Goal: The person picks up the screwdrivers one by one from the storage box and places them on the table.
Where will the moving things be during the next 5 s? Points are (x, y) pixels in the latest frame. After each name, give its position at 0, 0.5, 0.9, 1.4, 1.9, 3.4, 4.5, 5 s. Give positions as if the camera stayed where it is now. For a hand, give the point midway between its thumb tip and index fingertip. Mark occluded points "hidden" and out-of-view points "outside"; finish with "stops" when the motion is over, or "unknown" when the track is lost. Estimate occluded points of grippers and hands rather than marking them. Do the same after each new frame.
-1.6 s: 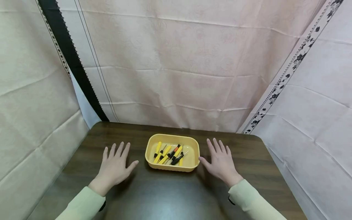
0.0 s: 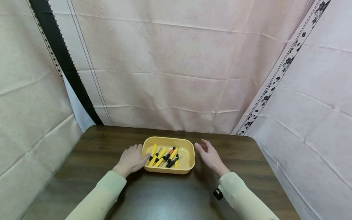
yellow-handled screwdriver: (177, 161) (177, 161) (177, 161) (177, 161) (177, 161) (176, 161) (196, 150) (206, 152)
left hand: (144, 151) (141, 155) (142, 156) (142, 156) (142, 156) (143, 157) (143, 157) (143, 160)
right hand: (198, 142) (194, 141) (189, 142) (178, 154) (175, 160) (176, 162) (196, 147) (206, 151)

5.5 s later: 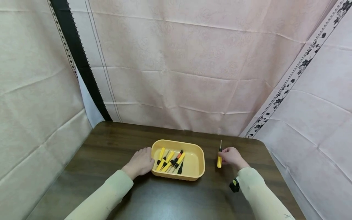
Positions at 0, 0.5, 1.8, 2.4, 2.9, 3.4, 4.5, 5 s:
yellow-handled screwdriver: (220, 156) (222, 161) (222, 162) (222, 163) stops
right hand: (218, 155) (221, 161) (220, 162) (221, 160) (211, 147) (200, 148) (184, 163) (183, 167)

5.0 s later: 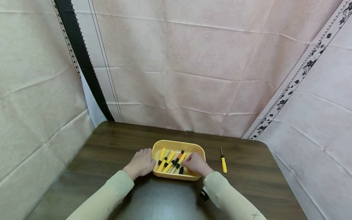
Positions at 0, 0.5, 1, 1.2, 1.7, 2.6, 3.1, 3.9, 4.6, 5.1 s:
black-handled screwdriver: (182, 169) (182, 169) (184, 169) (186, 169) (187, 166) (199, 154) (217, 155) (230, 163) stops
right hand: (184, 166) (182, 168) (183, 168) (184, 168) (186, 163) (197, 151) (215, 151) (229, 163) stops

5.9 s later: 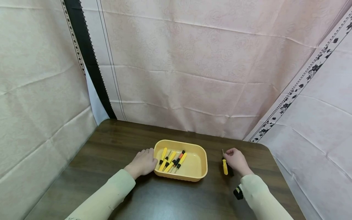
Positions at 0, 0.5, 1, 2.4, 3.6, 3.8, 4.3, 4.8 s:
right hand: (224, 154) (211, 148) (196, 150) (182, 162) stops

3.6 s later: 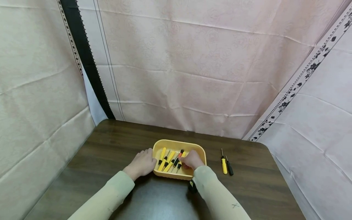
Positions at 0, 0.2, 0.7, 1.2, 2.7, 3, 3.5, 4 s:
yellow-handled screwdriver: (181, 162) (181, 162) (182, 161) (183, 160) (205, 149) (212, 151) (224, 154) (234, 160)
right hand: (180, 161) (180, 161) (180, 160) (182, 160) (203, 145) (210, 146) (223, 148) (232, 155)

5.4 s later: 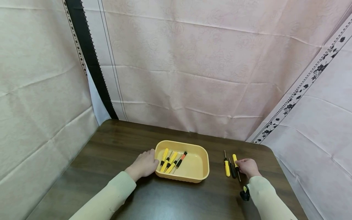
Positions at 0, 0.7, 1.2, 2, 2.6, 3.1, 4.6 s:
right hand: (236, 164) (236, 163) (236, 153) (217, 147) (209, 148) (197, 148) (182, 161)

